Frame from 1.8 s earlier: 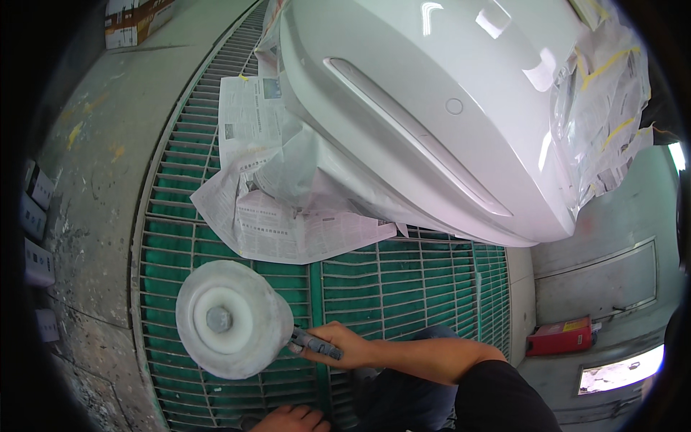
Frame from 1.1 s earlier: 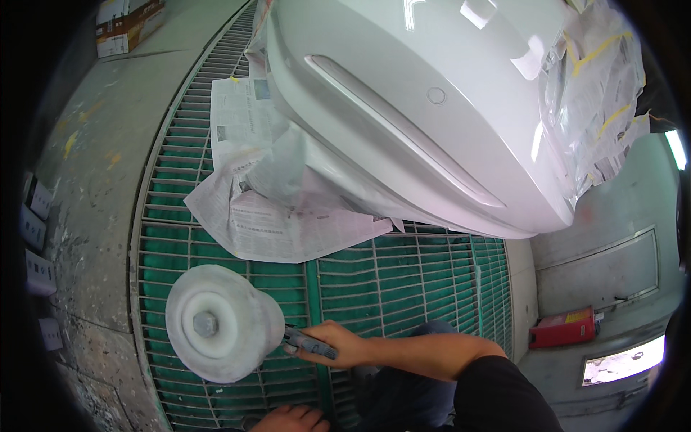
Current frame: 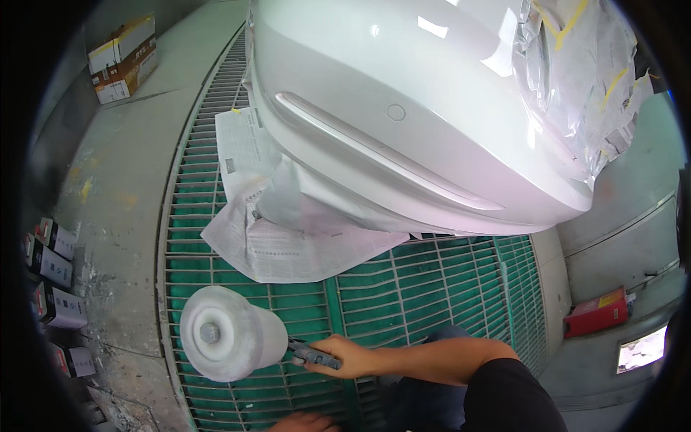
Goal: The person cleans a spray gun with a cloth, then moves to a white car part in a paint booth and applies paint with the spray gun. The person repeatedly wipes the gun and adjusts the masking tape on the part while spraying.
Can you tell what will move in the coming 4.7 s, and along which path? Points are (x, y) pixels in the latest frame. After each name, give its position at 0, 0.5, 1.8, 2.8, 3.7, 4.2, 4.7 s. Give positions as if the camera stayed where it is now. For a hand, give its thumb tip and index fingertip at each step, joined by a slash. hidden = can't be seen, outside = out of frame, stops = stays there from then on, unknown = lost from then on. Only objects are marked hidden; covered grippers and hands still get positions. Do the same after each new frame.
spray gun with white paint cup: (255, 339) (250, 335) (243, 337) (259, 334) (57, 346) (60, 205) (191, 279)
left hand: outside outside/(325, 427) (311, 419)/(305, 405) outside/(320, 417) unknown

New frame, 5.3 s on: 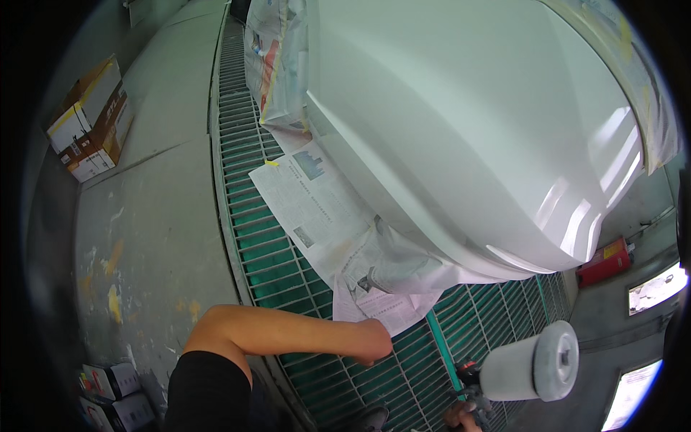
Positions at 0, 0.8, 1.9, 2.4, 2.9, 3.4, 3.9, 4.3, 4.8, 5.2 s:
spray gun with white paint cup: (512, 373) (534, 380) (523, 384) (520, 380) (519, 379) (519, 379) (515, 384) (513, 383) (515, 379) (514, 378)
left hand: (364, 361)/(370, 350) (413, 359)/(415, 344) (441, 302)/(475, 267) (450, 291)/(486, 256) (455, 291)/(486, 255) (455, 289)/(486, 252) (456, 293)/(488, 257) (456, 290)/(486, 253) stops
right hand: (451, 415)/(455, 420) (486, 409)/(483, 415) (481, 410)/(477, 418) (481, 407)/(478, 415) (481, 406)/(478, 416) (481, 404)/(477, 415) (473, 409)/(470, 418) (470, 410)/(472, 412) (473, 408)/(476, 410) (476, 406)/(476, 410)

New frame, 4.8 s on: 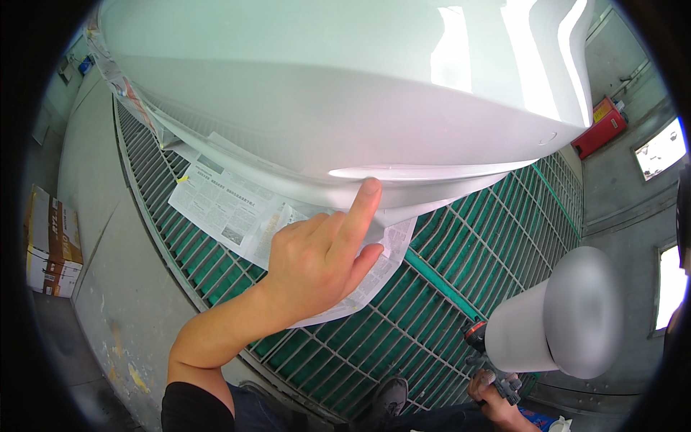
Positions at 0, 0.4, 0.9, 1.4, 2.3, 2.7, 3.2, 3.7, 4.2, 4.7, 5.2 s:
spray gun with white paint cup: (529, 332) (527, 331) (526, 331) (524, 330) (517, 335) (511, 321) (505, 318) (505, 323) (522, 327) hidden hidden
left hand: (369, 245)/(370, 181) (369, 244)/(370, 181) (369, 245)/(373, 183) (368, 242)/(372, 183) (323, 302)/(328, 276) (306, 304)/(313, 281) (307, 288)/(304, 286) (302, 284)/(300, 281) (299, 299)/(298, 289) unknown
right hand: (476, 385)/(481, 387) (478, 383)/(482, 387) (476, 383)/(481, 386) (477, 383)/(481, 384) (467, 391)/(467, 384) (461, 389)/(459, 385) (460, 387)/(461, 384) (458, 389)/(454, 388) (465, 391)/(468, 391) unknown

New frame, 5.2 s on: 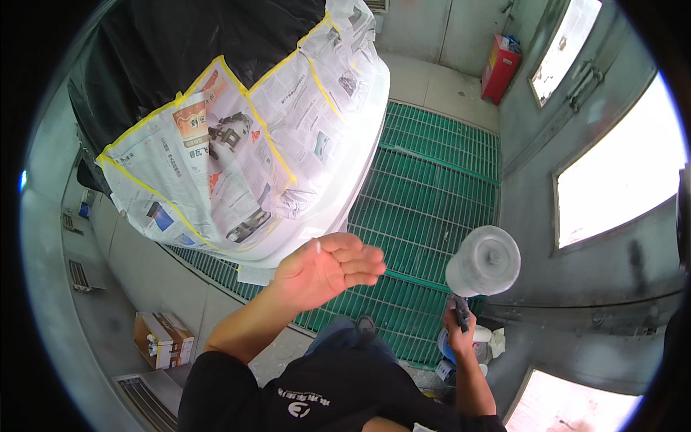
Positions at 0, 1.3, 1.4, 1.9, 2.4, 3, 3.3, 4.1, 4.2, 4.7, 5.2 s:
spray gun with white paint cup: (477, 270) (536, 89) (544, 88) (557, 108) (538, 230) (422, 293) (424, 319) (425, 325) (429, 324) (439, 346) (476, 363)
crumpled white cloth: (494, 341) (494, 341) (494, 341) (494, 341) (494, 341) (489, 339) (488, 331) (487, 335) (490, 335) (481, 355) (485, 342)
left hand: (307, 233)/(360, 243) (455, 26)/(486, 41) (468, 16)/(500, 34) (536, 71)/(537, 85) (562, 206)/(559, 212) (493, 329)/(497, 323) (495, 323)/(495, 317) (494, 331)/(495, 325) (498, 333)/(499, 329) (505, 363)/(500, 362) (522, 333)/(514, 334)
right hand: (448, 311)/(446, 310) (524, 101)/(525, 102) (530, 95)/(530, 97) (542, 106)/(544, 107) (533, 202)/(532, 206) (453, 277)/(454, 270) (448, 304)/(452, 293) (448, 311)/(455, 299) (451, 311)/(459, 299) (475, 319)/(478, 313) (522, 325)/(508, 330)

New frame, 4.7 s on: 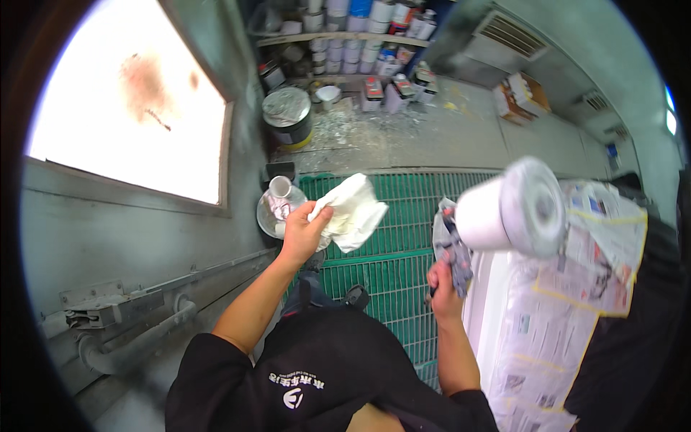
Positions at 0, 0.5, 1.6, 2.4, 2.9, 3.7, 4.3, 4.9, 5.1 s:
spray gun with white paint cup: (491, 221) (526, 223) (565, 273) (541, 242) (523, 249) (540, 286) (535, 377) outside outside
crumpled white cloth: (350, 213) (432, 240) (454, 271) (436, 262) (389, 211) (276, 217) (276, 217) hidden hidden
left hand: (328, 210)/(329, 210) (431, 270)/(433, 263) (403, 234)/(468, 298) (441, 295)/(456, 271) (380, 239)/(376, 220) (257, 227)/(246, 224) (355, 188)/(375, 213) outside outside
right hand: (443, 260)/(438, 267) (446, 280)/(449, 266) (461, 294)/(463, 279) (448, 274)/(450, 260) (457, 272)/(451, 266) (485, 298)/(474, 299) (468, 370)/(458, 377) outside outside

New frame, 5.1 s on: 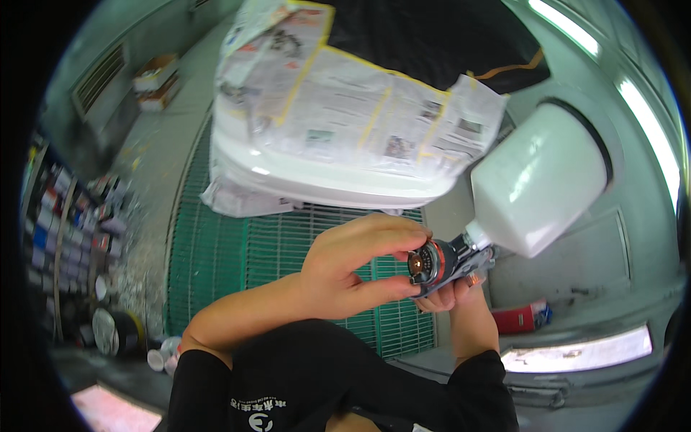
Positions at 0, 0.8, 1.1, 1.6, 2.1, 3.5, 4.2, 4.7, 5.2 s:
spray gun with white paint cup: (513, 205) (599, 248) (603, 265) (606, 286) (605, 287) (568, 233) (553, 174) (532, 134) (512, 98)
left hand: (409, 292)/(424, 236) (568, 245)/(579, 210) (577, 246)/(588, 216) (585, 278)/(598, 253) (589, 285)/(601, 266) unknown
right hand: (471, 283)/(446, 306) (554, 275)/(532, 260) (559, 283)/(541, 267) (575, 293)/(561, 284) (584, 293)/(574, 288) (560, 233)/(555, 240) (545, 175)/(542, 182) (523, 138)/(522, 142) (506, 104)/(505, 107)

